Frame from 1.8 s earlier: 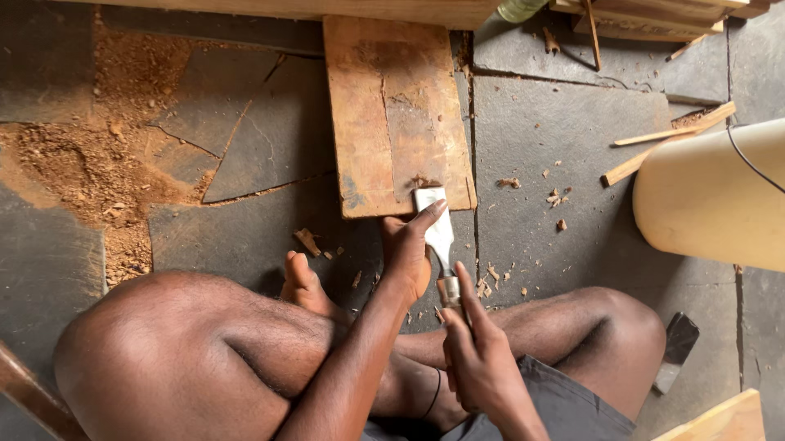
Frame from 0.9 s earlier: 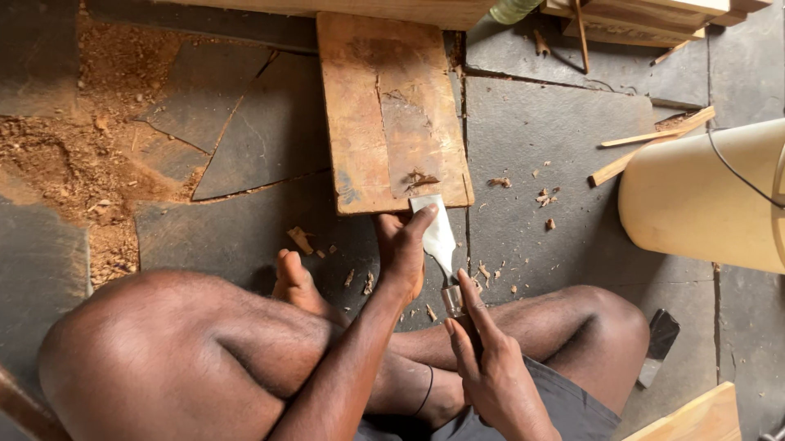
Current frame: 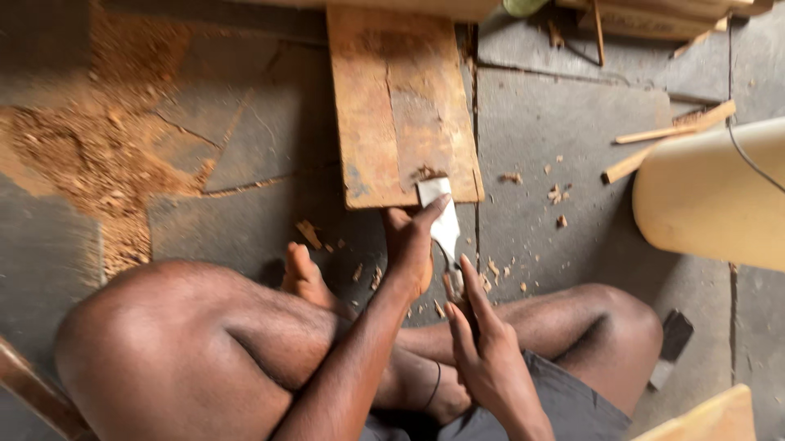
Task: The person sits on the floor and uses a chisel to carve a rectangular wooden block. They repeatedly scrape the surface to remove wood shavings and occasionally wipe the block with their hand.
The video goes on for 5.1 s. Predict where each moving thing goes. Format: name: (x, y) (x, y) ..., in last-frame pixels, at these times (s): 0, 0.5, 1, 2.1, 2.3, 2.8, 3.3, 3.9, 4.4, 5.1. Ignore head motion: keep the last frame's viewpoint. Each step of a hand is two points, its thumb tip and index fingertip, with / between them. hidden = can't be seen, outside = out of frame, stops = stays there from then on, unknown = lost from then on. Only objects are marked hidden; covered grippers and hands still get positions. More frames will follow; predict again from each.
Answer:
wide-blade chisel: (450, 261) (451, 276) (448, 272) (468, 283) (463, 280) (455, 274) (453, 267) (452, 260) (451, 265) (449, 266)
left hand: (444, 199)/(435, 192) (440, 205)/(420, 227) (437, 194)/(425, 199) (399, 188)/(412, 182) (409, 190)/(419, 189) (368, 179)/(365, 172) (370, 176)/(384, 166) (371, 176)/(385, 167) (373, 175)/(384, 165) (374, 175)/(381, 161)
right hand: (446, 305)/(465, 245) (453, 327)/(468, 267) (448, 319)/(463, 269) (462, 341)/(489, 277) (455, 335)/(483, 274) (453, 326)/(474, 271) (453, 318)/(471, 261) (453, 313)/(470, 259) (450, 314)/(469, 256) (446, 311)/(466, 253)

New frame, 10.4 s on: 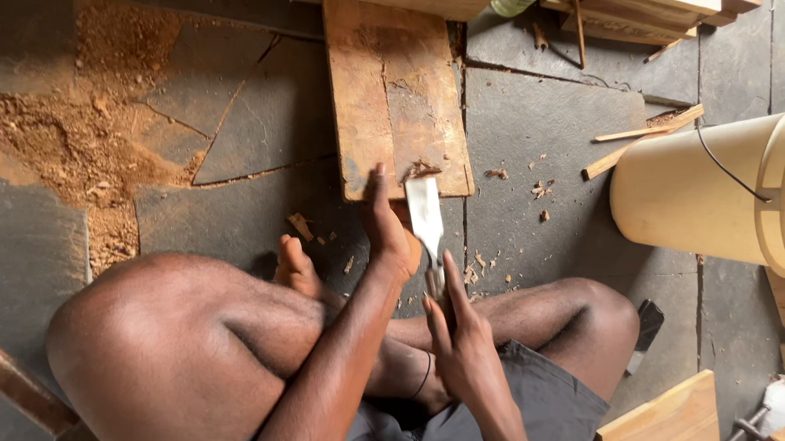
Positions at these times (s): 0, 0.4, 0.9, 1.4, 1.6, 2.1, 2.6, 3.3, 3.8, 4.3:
rectangular wooden block: (396, 99) (402, 117) (405, 103) (400, 105) (401, 104) (426, 108) (442, 107) (445, 98) (442, 72) (436, 93)
wide-blade chisel: (433, 257) (437, 238) (444, 269) (439, 264) (440, 264) (466, 272) (474, 269) (461, 264) (452, 242) (451, 236)
left hand: (377, 175)/(378, 164) (377, 179)/(389, 167) (373, 169)/(370, 163) (369, 173)/(372, 158) (372, 171)/(373, 159) (394, 157)/(410, 148) (403, 153)/(405, 146) (398, 149)/(407, 142) (395, 167)/(398, 155) (394, 175)/(398, 162)
right hand: (426, 298)/(450, 242) (431, 278)/(452, 222) (442, 318)/(462, 260) (435, 310)/(453, 253) (435, 309)/(454, 252) (457, 324)/(487, 261) (472, 322)/(501, 273) (464, 325)/(483, 275) (457, 314)/(475, 273) (452, 288)/(472, 238)

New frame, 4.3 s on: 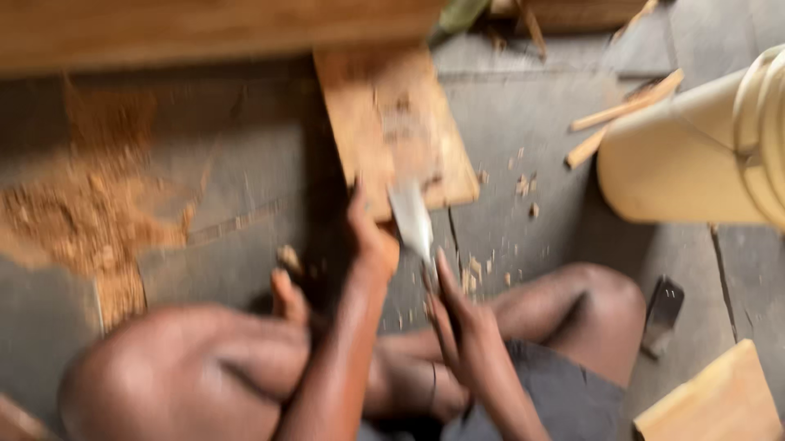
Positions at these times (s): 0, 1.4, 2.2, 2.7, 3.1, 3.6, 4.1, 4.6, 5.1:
rectangular wooden block: (392, 127) (393, 131) (393, 137) (386, 130) (390, 132) (308, 143) (287, 148) stops
wide-blade chisel: (427, 258) (435, 279) (428, 273) (418, 259) (458, 266) (438, 271) (448, 267) (438, 216) (419, 242)
left hand: (366, 210)/(374, 196) (355, 186)/(370, 174) (358, 192)/(361, 182) (355, 186)/(360, 178) (351, 185)/(357, 176) (248, 203)/(253, 195) (337, 237)/(334, 195) (335, 215)/(323, 214) (335, 206)/(330, 206)
right hand: (436, 309)/(448, 257) (441, 329)/(453, 279) (429, 314)/(442, 266) (411, 296)/(436, 252) (453, 307)/(474, 261) (443, 318)/(453, 267) (456, 313)/(462, 265) (457, 251)/(448, 206) (453, 267)/(426, 229)

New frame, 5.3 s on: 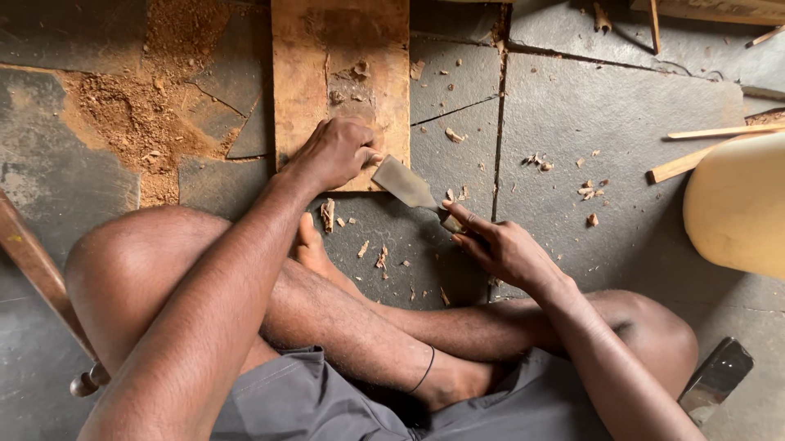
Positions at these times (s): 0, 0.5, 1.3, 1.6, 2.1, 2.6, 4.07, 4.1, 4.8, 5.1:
rectangular wooden block: (341, 88) (342, 89) (335, 81) (343, 88) (280, 126) (280, 126) (280, 126) (280, 126) (280, 126) (254, 102)
wide-blade chisel: (440, 213) (441, 210) (439, 205) (483, 178) (639, 214) (637, 296) (537, 260) (534, 258) (453, 247) (449, 240)
left hand: (374, 158)/(369, 155) (346, 97)/(305, 53) (343, 83)/(296, 40) (343, 80)/(304, 46) (324, 112)/(311, 103) (363, 125)/(303, 90) (409, 206)/(414, 137) (410, 213)/(416, 141) (367, 205)/(344, 136) (314, 171)/(279, 140)
right hand: (464, 244)/(454, 204) (459, 241)/(450, 199) (453, 234)/(449, 189) (495, 208)/(494, 168) (586, 279)/(646, 212) (587, 350)/(645, 303) (494, 312)/(557, 264) (492, 314)/(553, 264) (434, 318)/(474, 256) (430, 314)/(471, 252)

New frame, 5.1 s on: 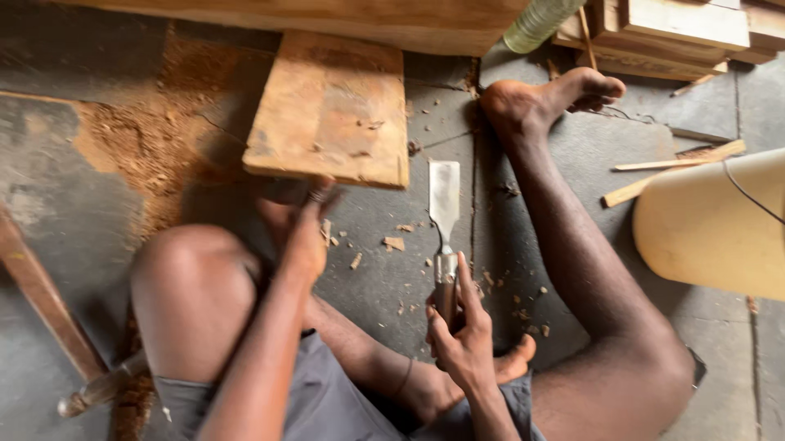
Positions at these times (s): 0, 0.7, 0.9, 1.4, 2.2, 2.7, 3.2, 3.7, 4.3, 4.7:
rectangular wooden block: (334, 113) (359, 115) (358, 108) (365, 110) (368, 116) (368, 112) (367, 106) (366, 115) stops
wide-blade chisel: (445, 246) (451, 257) (452, 252) (430, 255) (430, 254) (431, 246) (428, 235) (426, 243) (422, 238) (423, 234)
left hand: (333, 184)/(294, 160) (353, 172)/(366, 163) (358, 169)/(381, 165) (363, 170)/(384, 166) (366, 175)/(378, 168) (366, 170)/(381, 166) (365, 163)/(378, 157) (365, 165)/(377, 157) (366, 160)/(379, 154) (364, 169)/(379, 164)
right hand: (432, 313)/(464, 257) (429, 316)/(468, 269) (430, 312)/(469, 266) (422, 304)/(446, 267) (427, 296)/(446, 259) (428, 294)/(447, 258) (424, 273)/(444, 236) (420, 282)/(440, 246) (417, 274)/(438, 238) (420, 268)/(437, 239)

